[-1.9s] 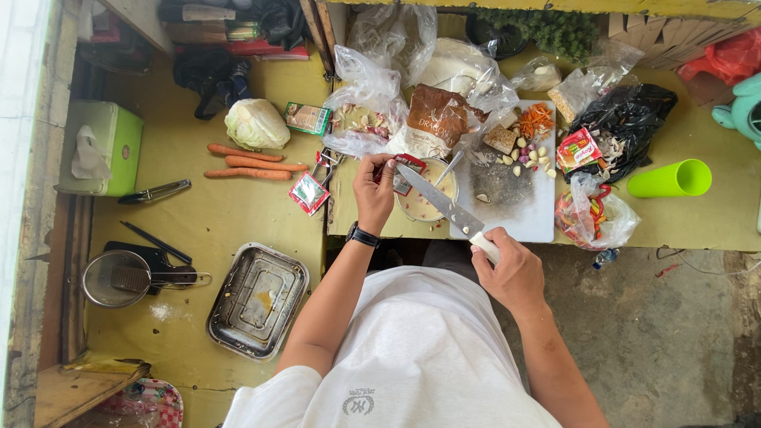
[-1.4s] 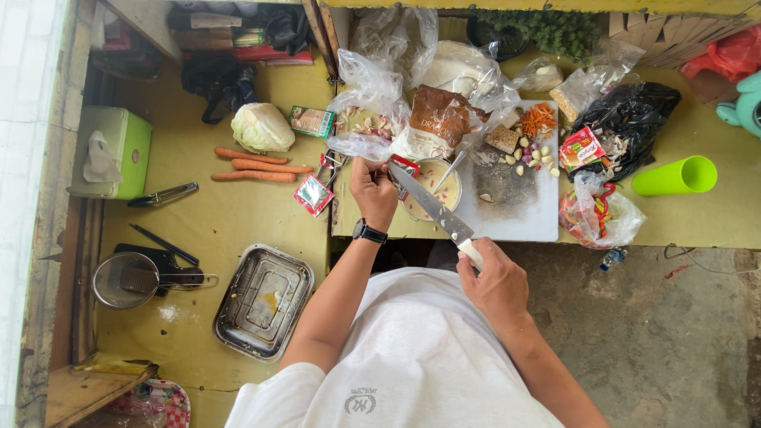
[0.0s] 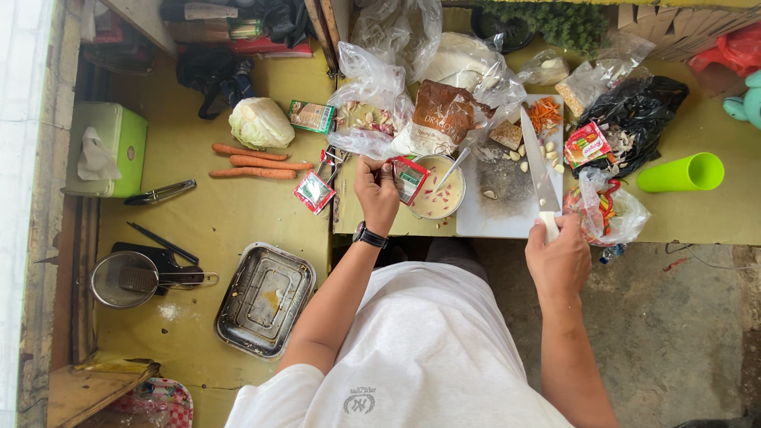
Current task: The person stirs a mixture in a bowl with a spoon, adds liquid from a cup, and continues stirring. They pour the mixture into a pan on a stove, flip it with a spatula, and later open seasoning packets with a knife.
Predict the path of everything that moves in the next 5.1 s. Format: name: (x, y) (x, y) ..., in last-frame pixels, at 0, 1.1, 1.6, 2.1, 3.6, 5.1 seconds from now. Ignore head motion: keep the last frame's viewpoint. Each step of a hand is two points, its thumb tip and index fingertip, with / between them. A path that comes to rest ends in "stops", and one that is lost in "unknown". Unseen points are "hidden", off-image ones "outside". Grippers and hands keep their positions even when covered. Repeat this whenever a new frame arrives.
white-handled kitchen knife: (541, 176) (518, 187) stops
red-edged seasoning packet: (408, 180) (430, 192) (441, 191) (443, 194) (450, 189) (443, 181)
left hand: (388, 163)/(385, 170) (414, 179)/(416, 181) (426, 186)/(427, 191) (430, 188)/(430, 192) (437, 191)/(432, 186) (434, 188)/(434, 178)
right hand: (539, 223)/(557, 224) (452, 199)/(465, 181) (439, 188)/(440, 185) (436, 194)/(438, 191) (441, 190)/(442, 185) (448, 172)/(445, 174)

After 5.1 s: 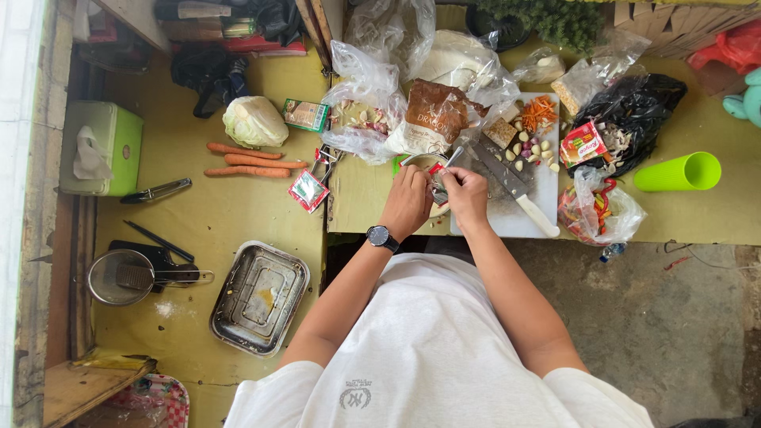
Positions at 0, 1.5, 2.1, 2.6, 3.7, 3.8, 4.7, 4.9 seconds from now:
red-edged seasoning packet: (438, 181) (444, 181) (440, 180) (434, 165) stops
left hand: (428, 188)/(428, 178) (431, 191)/(430, 192) (429, 179)/(429, 176) (417, 171)/(417, 171) (412, 173)/(412, 167) stops
right hand: (443, 172)/(440, 174) (449, 166)/(451, 164) (437, 177)/(444, 164) stops

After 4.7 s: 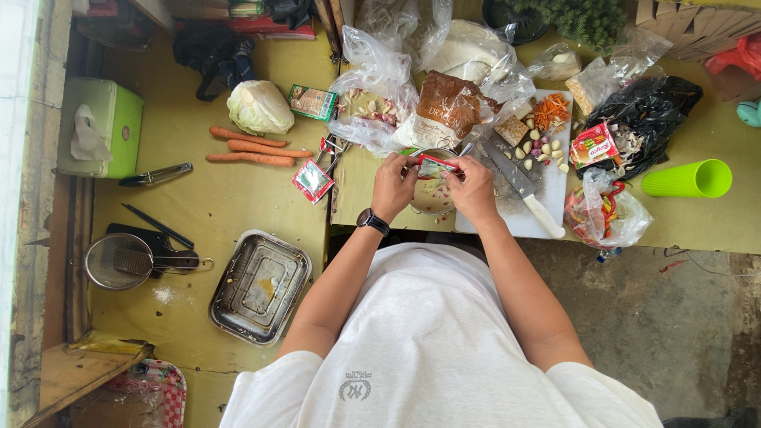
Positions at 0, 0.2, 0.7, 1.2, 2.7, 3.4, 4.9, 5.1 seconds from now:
red-edged seasoning packet: (436, 165) (438, 166) (436, 167) (442, 166) (336, 153) stops
white spoon: hidden hidden hidden hidden (465, 176) (461, 176) (472, 163) (451, 180)
left hand: (416, 168)/(416, 162) (416, 167)/(416, 161) (414, 168)/(415, 162) (413, 169)/(412, 160) (382, 172)/(374, 160) (413, 194)/(403, 169) stops
right hand: (443, 173)/(447, 164) (446, 171)/(450, 162) (447, 172)/(448, 164) (449, 173)/(453, 166) (472, 167)/(467, 172) (470, 165)/(463, 167) (483, 153)/(475, 156) (459, 171)/(453, 175)

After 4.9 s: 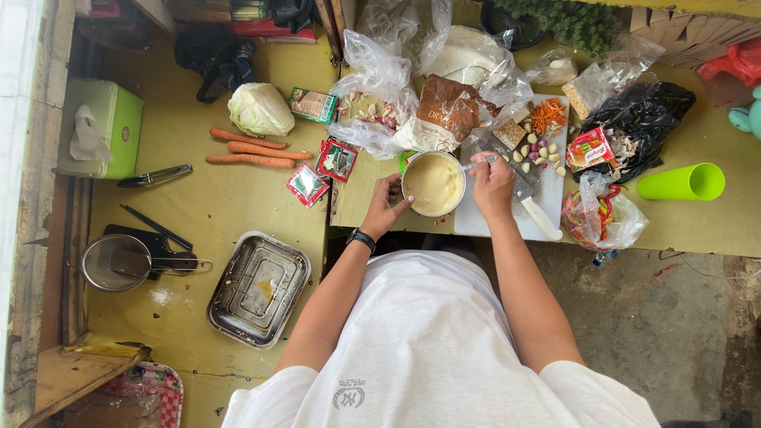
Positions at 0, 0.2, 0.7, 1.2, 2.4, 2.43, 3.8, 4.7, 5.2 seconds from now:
round bowl of batter: (433, 184) (432, 184) (431, 184) (432, 185) (427, 190) (428, 189) outside outside outside
white spoon: (471, 168) (450, 185) (457, 186) (465, 184) outside stops
left hand: (412, 200)/(401, 176) (412, 200)/(400, 176) (411, 200)/(399, 176) (410, 201)/(398, 177) (409, 197)/(398, 177) (410, 197)/(399, 176) outside outside outside
right hand: (482, 159)/(474, 161) (458, 175)/(452, 179) (468, 173)/(462, 179) (477, 167)/(471, 173) (454, 193)/(450, 207) (455, 194)/(451, 204) outside outside outside

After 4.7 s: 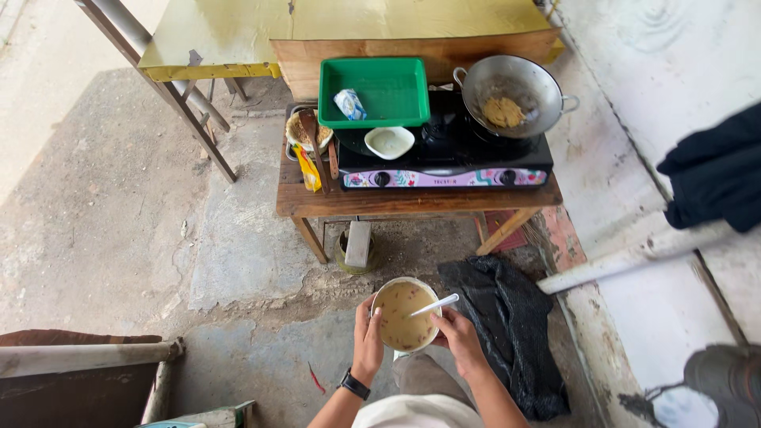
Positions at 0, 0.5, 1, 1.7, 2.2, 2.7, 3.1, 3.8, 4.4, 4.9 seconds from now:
round bowl of batter: (405, 315) (402, 140) (394, 119) (375, 128) (393, 117) stops
wooden spatula: (315, 145) (315, 145) (315, 145) (324, 199) (325, 187) (334, 165) (397, 134) (539, 156) (543, 156) (526, 153)
left hand: (379, 311)/(379, 295) (353, 207)/(352, 207) (340, 217)/(331, 221) (335, 211)/(336, 216) (334, 207)/(336, 209) (348, 202)/(352, 203) (385, 197)/(384, 198) (469, 199)/(471, 198) (484, 180)/(485, 180) (476, 180)/(477, 181)
right hand: (436, 314)/(429, 314) (419, 151)/(417, 152) (404, 131)/(406, 129) (389, 136)/(392, 135) (406, 134)/(415, 130) (394, 164)/(397, 161) (384, 182)/(383, 185) (555, 173)/(557, 164) (567, 174)/(568, 169) (543, 172)/(543, 167)

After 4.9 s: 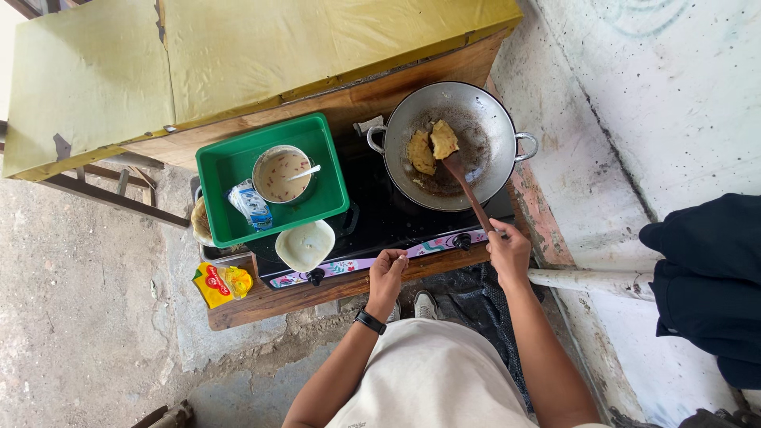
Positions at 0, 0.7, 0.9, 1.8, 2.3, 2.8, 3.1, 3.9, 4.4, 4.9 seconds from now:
wooden spatula: (467, 191) (477, 180) (487, 174) (492, 178) (462, 178) (456, 178) (451, 180) (454, 184) (453, 177) (469, 170)
yellow fritter: (444, 139) (460, 130) (452, 130) stops
yellow fritter: (420, 152) (420, 152) (420, 152) (420, 152) (414, 127) (413, 132) (413, 132) (424, 129) (423, 120) (434, 142)
left hand: (403, 256)/(405, 255) (396, 253)/(399, 251) (396, 253)/(398, 252) (392, 253)/(395, 253) (388, 254)/(391, 253) (387, 256)/(390, 256) (387, 258)/(390, 257) (387, 261)/(389, 261) stops
right hand: (490, 232)/(490, 220) (504, 226)/(494, 217) (503, 217)/(507, 205) (519, 223)/(523, 213) (492, 213)/(493, 203) (486, 216)/(486, 206) (478, 218)/(477, 208) (477, 218)/(477, 209) (473, 217)/(474, 207) (490, 210)/(492, 199)

